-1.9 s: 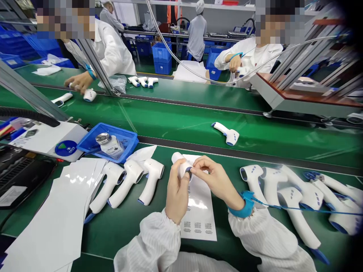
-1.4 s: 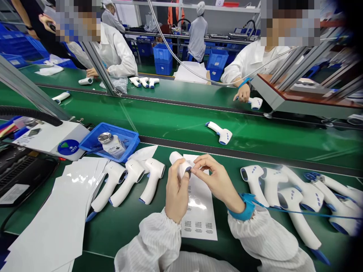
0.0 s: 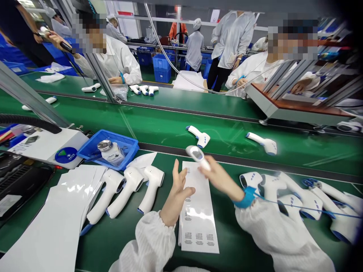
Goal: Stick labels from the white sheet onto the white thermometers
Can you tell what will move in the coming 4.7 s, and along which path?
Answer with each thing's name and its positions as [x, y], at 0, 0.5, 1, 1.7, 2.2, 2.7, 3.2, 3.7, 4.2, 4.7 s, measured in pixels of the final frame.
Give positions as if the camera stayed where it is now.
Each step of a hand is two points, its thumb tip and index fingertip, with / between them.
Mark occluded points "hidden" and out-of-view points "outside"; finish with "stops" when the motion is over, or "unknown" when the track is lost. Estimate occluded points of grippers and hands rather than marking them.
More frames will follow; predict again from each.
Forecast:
white thermometer: [198, 157] [124, 117] stops
white thermometer: [199, 136] [191, 131] [179, 189] [178, 186] [191, 195] [200, 200] [201, 197] [204, 196] [202, 196] [201, 198]
left hand: [192, 188]/[179, 161] [187, 184]/[190, 176] [185, 182]/[175, 164] [185, 183]/[174, 167] [196, 192]/[184, 172] [201, 199]/[189, 177] [200, 201]/[189, 177] unknown
right hand: [200, 164]/[200, 158] [191, 139]/[200, 134] [189, 183]/[182, 167] [190, 192]/[188, 194] [198, 204]/[198, 206] [197, 186]/[197, 189] [197, 185]/[196, 188] [197, 186]/[196, 188] [198, 186]/[197, 188] [197, 182]/[196, 185]

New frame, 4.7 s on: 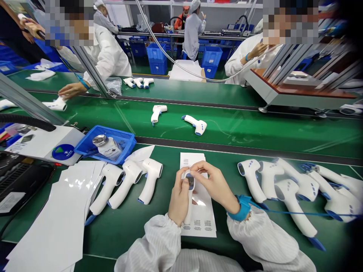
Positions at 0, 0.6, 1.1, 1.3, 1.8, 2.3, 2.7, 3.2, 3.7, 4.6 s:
white thermometer: [188, 183] [184, 177] [187, 189] hidden [181, 154] [186, 114] stops
white thermometer: [196, 124] [196, 124] [196, 124] [196, 124] [196, 124] [162, 120] [172, 154] [173, 184] [178, 186] [193, 190]
left hand: [187, 175]/[189, 169] [186, 179]/[183, 164] [195, 189]/[187, 165] [197, 202]/[189, 166] [192, 195]/[170, 158] [181, 185]/[183, 173] [161, 175]/[146, 156] [183, 183]/[172, 165] [186, 183]/[176, 165] [200, 193]/[189, 170]
right hand: [194, 171]/[193, 174] [193, 182]/[195, 178] [190, 179]/[192, 168] [193, 171]/[192, 175] [191, 162]/[189, 153] [162, 125]/[172, 119] [181, 149]/[173, 140] [192, 200]/[187, 200] [189, 198]/[187, 201] [196, 182]/[197, 185]

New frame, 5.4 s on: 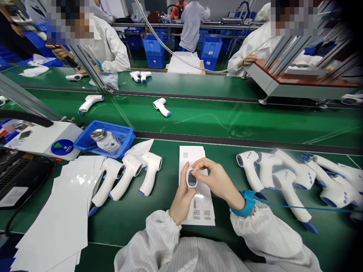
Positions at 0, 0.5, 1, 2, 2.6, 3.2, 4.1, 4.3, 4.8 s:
white thermometer: [192, 178] [192, 178] [192, 180] [183, 173] [184, 177] [178, 176] [176, 99] stops
white thermometer: [267, 168] [267, 168] [267, 168] [267, 168] [267, 168] [267, 168] [271, 165] [231, 167] [168, 167]
right hand: [194, 172]/[194, 174] [195, 172]/[194, 173] [197, 164]/[194, 166] [193, 173]/[197, 176] [185, 168]/[182, 161] [181, 172]/[178, 158] [241, 166]/[251, 159] [227, 176]/[229, 168] [192, 185]/[188, 182]

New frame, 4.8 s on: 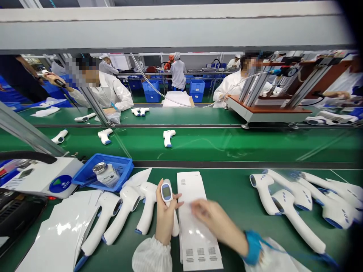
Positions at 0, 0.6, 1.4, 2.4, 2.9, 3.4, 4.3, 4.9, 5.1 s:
white thermometer: [167, 196] [171, 180] [192, 207] [191, 207] [191, 206] [191, 205] [183, 192] [184, 199] [183, 197]
left hand: [175, 195]/[162, 180] [179, 180]/[168, 168] [201, 214]/[189, 190] unknown
right hand: [192, 215]/[188, 213] [185, 177]/[183, 180] [196, 202]/[196, 204] [194, 197]/[194, 200] [194, 197]/[194, 200] [194, 197]/[195, 200] [193, 203]/[194, 200] [185, 194]/[185, 189] [184, 193]/[185, 184]

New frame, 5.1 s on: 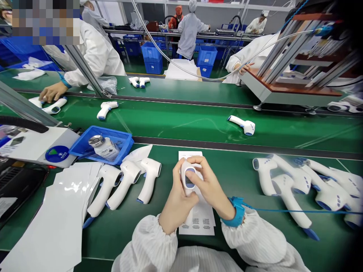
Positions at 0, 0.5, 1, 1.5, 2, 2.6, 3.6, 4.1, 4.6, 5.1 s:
white thermometer: [189, 179] [182, 113] stops
white thermometer: [243, 125] [243, 125] [218, 131] [191, 193] [193, 179] [192, 172] [189, 169] stops
white label sheet: [200, 199] [200, 199] [200, 199] [198, 190] stops
left hand: [197, 193]/[184, 159] [192, 180]/[188, 162] [182, 164]/[180, 156] [185, 180]/[171, 159] [193, 176]/[179, 158] [194, 173]/[181, 156] [196, 176]/[185, 157] [197, 176]/[186, 157] [193, 175]/[185, 158] [189, 173]/[183, 159]
right hand: [187, 172]/[188, 163] [189, 130]/[192, 126] [221, 136]/[224, 129] [192, 198]/[188, 176] [204, 186]/[203, 187] [205, 194]/[205, 198] [192, 165]/[192, 167] stops

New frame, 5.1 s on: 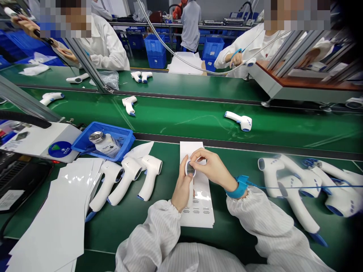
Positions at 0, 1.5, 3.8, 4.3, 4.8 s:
white thermometer: [190, 170] [193, 171] [137, 114] stops
white thermometer: [240, 120] [240, 120] [119, 192] [74, 232] outside
white thermometer: hidden [286, 134] hidden hidden [247, 189]
left hand: [190, 172]/[185, 157] [199, 183]/[188, 155] [146, 178]/[123, 160] unknown

